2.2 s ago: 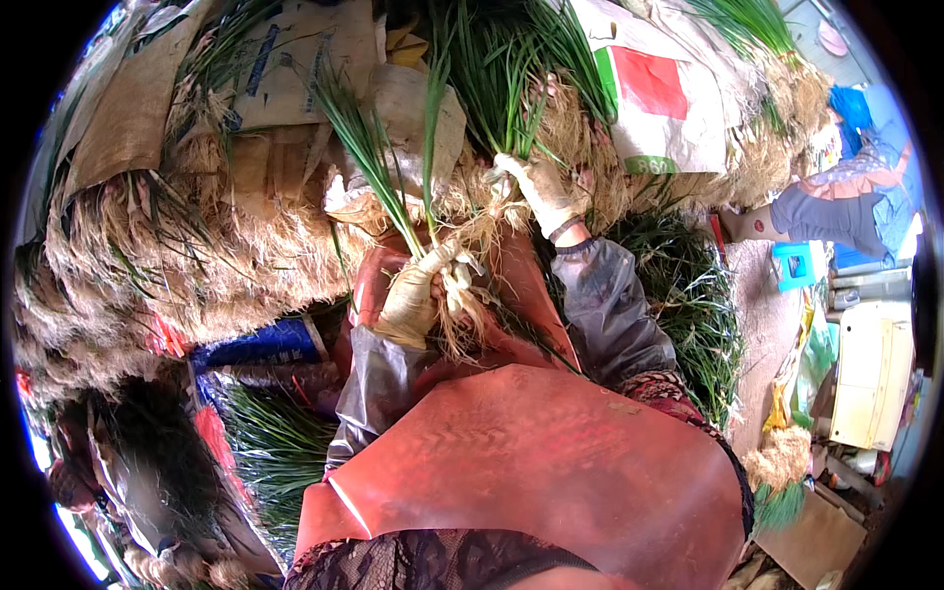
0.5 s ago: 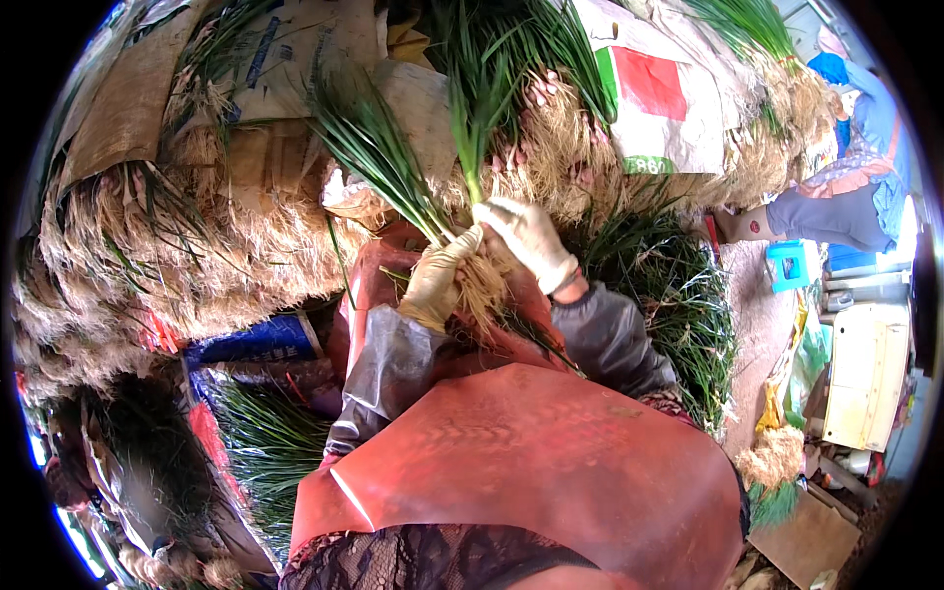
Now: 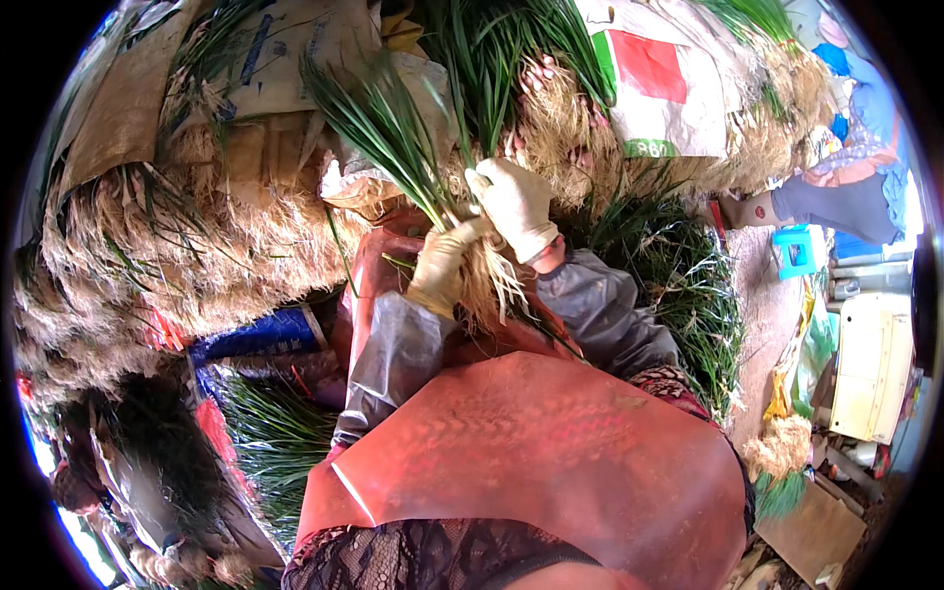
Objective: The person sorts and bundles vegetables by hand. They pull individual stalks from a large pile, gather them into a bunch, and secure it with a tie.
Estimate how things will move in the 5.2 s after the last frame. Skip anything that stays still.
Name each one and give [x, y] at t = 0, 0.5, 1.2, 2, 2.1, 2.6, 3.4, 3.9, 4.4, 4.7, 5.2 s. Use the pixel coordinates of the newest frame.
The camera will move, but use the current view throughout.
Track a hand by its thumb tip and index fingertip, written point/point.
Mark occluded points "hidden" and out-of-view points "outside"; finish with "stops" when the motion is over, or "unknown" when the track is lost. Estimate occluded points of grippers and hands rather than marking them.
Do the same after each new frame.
bunch of green onions: [435, 204] [440, 212] [385, 132] [413, 195] [408, 186] [401, 191] [399, 203] [413, 207] [420, 227] [412, 238] [396, 215]
left hand: [482, 221]/[483, 213] [445, 230]/[464, 241] [406, 148]/[417, 145] [451, 204]/[464, 209] [451, 198]/[464, 202] [448, 212]/[461, 203] [449, 213]/[458, 206] [460, 225]/[466, 222] [469, 256]/[461, 242] [453, 271]/[461, 255] [432, 239]/[434, 233]
right hand: [471, 174]/[482, 173] [525, 177]/[517, 144] [544, 106]/[586, 62] [550, 132]/[536, 124] [562, 121]/[543, 112] [506, 139]/[533, 132] [529, 138]/[515, 142] [528, 171]/[534, 166] [460, 226]/[465, 223] [534, 275]/[552, 273] [523, 211]/[524, 211]

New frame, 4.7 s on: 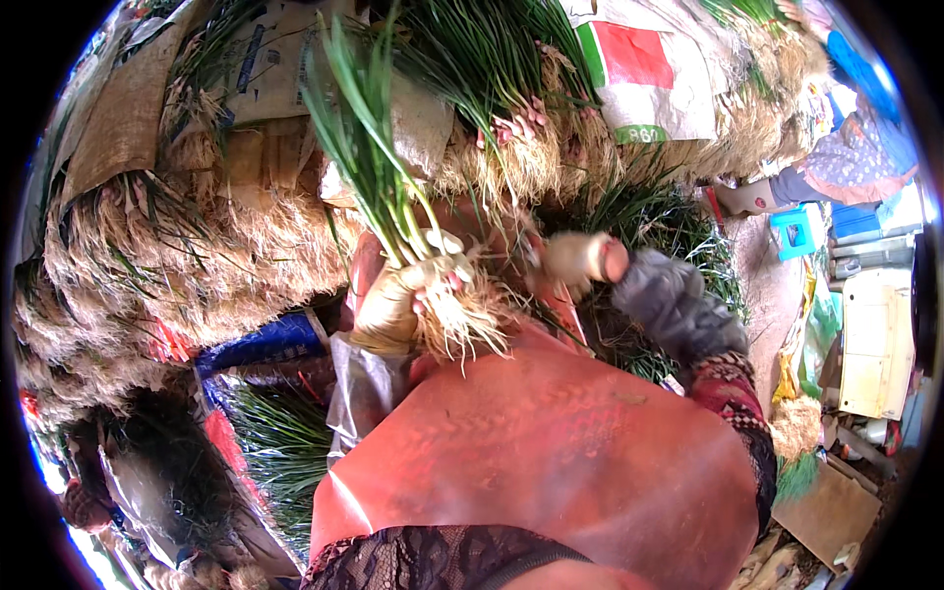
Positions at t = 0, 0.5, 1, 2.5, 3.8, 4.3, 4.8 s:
bunch of green onions: [401, 233] [385, 213] [417, 222] [424, 225] [417, 192] [377, 206] [409, 208]
left hand: [445, 261]/[452, 245] [422, 233]/[424, 227] [454, 236]/[448, 243] [462, 243]/[472, 238] [446, 205]/[457, 197] [404, 211]/[415, 209] [443, 230]/[453, 217]
right hand: [529, 262]/[546, 260] [512, 200]/[513, 201] [479, 266]/[465, 260] [479, 216]/[468, 215] [480, 175]/[486, 171] [457, 172]/[467, 179] [498, 122]/[513, 117]

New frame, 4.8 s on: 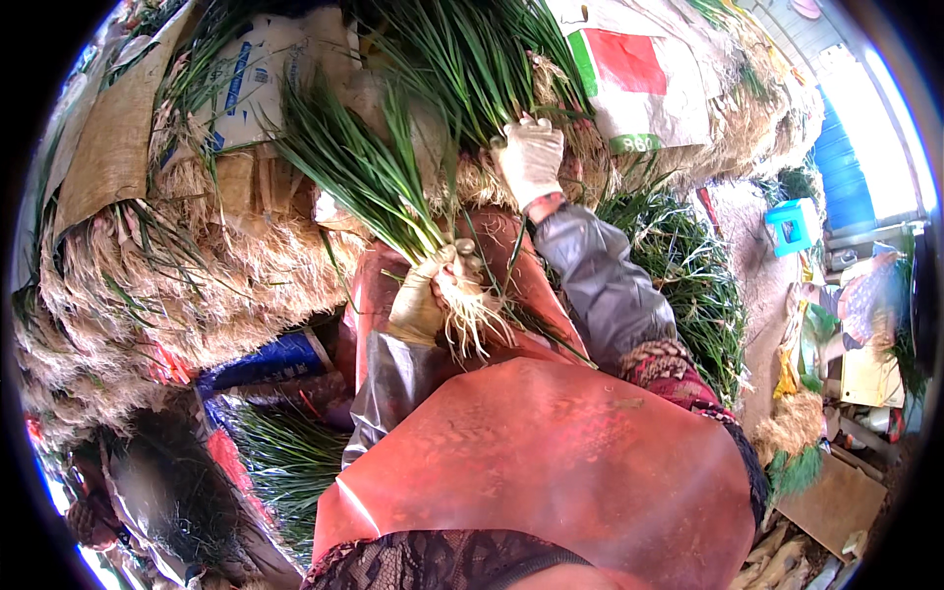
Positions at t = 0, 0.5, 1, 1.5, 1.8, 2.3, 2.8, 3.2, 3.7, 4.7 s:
bunch of green onions: [413, 229] [425, 240] [380, 250] [422, 233] [436, 239] [422, 248] [404, 226] [451, 230] [455, 228] [469, 212]
left hand: [448, 251]/[457, 237] [464, 250]/[476, 244] [407, 264]/[416, 246] [460, 244]/[470, 240] [477, 252]/[483, 249] [447, 264]/[465, 256] [433, 247]/[448, 229] [487, 249]/[493, 252] [491, 250]/[494, 249] [509, 228]/[519, 237]
right hand: [500, 139]/[514, 133] [537, 239]/[532, 237] [552, 237]/[561, 236] [487, 209]/[476, 213] [480, 208]/[492, 202] [536, 196]/[544, 199] [529, 137]/[534, 134] [499, 229]/[484, 219] [474, 200]/[505, 215] [519, 201]/[502, 199]

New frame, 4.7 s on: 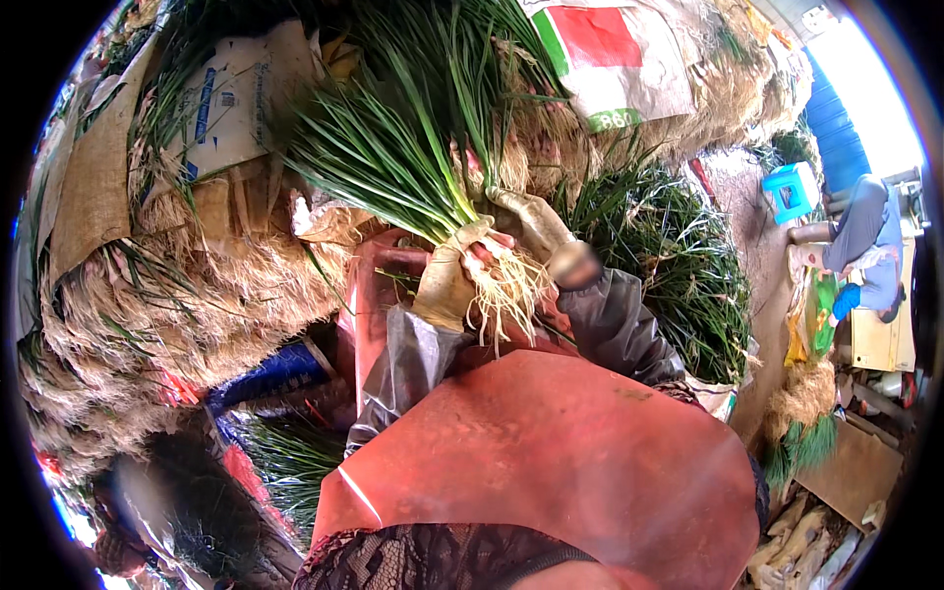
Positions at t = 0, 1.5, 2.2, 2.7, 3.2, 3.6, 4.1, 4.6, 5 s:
bunch of green onions: [440, 211] [417, 237] [391, 228] [341, 252] [403, 234] [420, 208] [263, 476] [357, 454] [342, 459]
left hand: [482, 223]/[495, 231] [440, 259]/[460, 245] [398, 250]/[425, 244] [352, 279]/[373, 251] [428, 249]/[442, 224] [443, 252]/[458, 246] [278, 489]/[282, 477] [380, 466]/[383, 463] [368, 470]/[354, 493]
right hand: [495, 193]/[478, 192] [458, 210]/[447, 207] [429, 200]/[434, 197] [518, 210]/[544, 209] [537, 246]/[538, 220] [476, 222]/[469, 183] [500, 201]/[510, 176] [526, 167]/[559, 147] [555, 164]/[561, 159]

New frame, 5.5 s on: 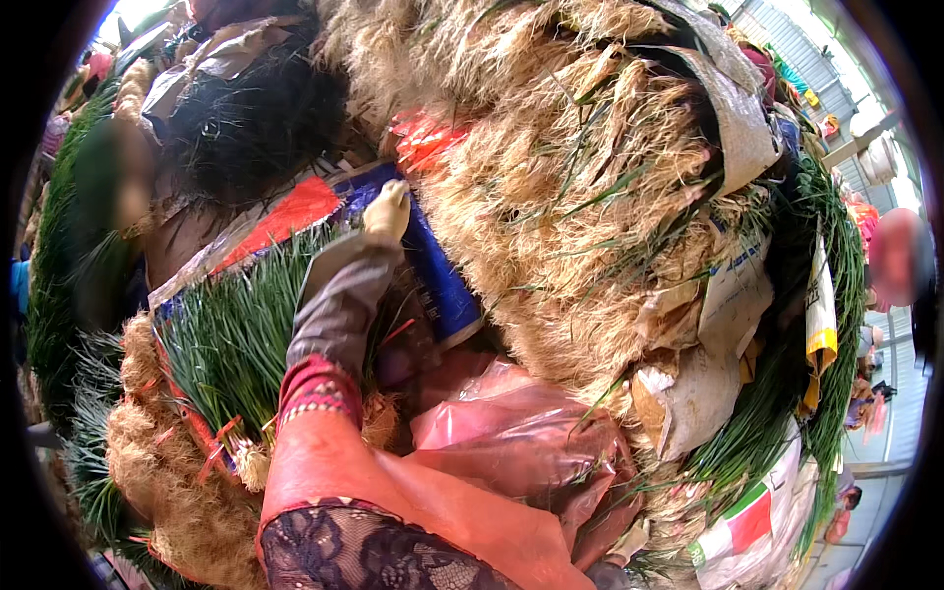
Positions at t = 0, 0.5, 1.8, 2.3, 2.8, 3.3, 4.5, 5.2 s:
red plastic tie: hidden [416, 157] [385, 339] [405, 324] [422, 311] [500, 415] stops
left hand: [406, 195]/[406, 186] [423, 178]/[415, 181] [319, 359]/[320, 340] [393, 341]/[390, 340] [382, 359]/[389, 342] [526, 380]/[535, 366] [652, 503]/[657, 502] [632, 508]/[627, 510]
right hand: [635, 512]/[636, 514] [618, 517]/[624, 520] [644, 479]/[659, 463] [628, 494]/[635, 484] [625, 511]/[633, 502] [684, 483]/[690, 494] [670, 497]/[660, 496] [666, 479]/[654, 486]

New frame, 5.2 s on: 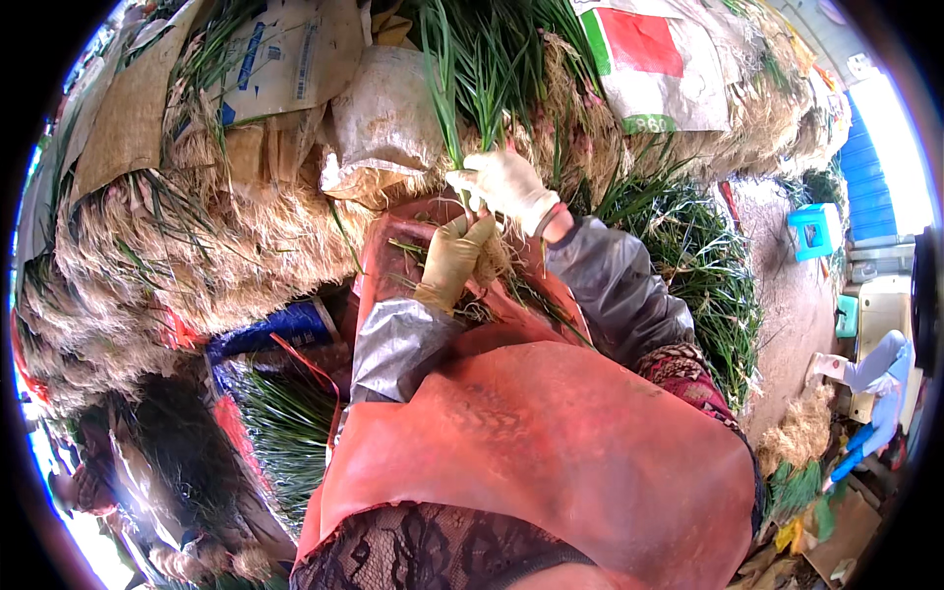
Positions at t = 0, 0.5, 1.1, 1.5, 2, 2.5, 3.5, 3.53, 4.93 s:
bunch of green onions: [462, 192] [453, 218] [474, 231] [448, 221] [446, 237] [404, 228] [436, 214] [443, 201] [396, 106]
left hand: [488, 217]/[495, 221] [474, 234]/[499, 239] [485, 245]/[516, 250] [452, 252]/[474, 261] [450, 264]/[467, 271] [429, 236]/[450, 237] [466, 220]/[477, 241] [472, 213]/[489, 229] [424, 110]/[445, 112]
right hand: [446, 174]/[459, 186] [595, 146]/[599, 148] [493, 199]/[489, 190] [466, 234]/[454, 179] [545, 171]/[540, 173] [476, 213]/[474, 210] [542, 205]/[566, 184] [538, 201]/[556, 188] [515, 132]/[532, 129]

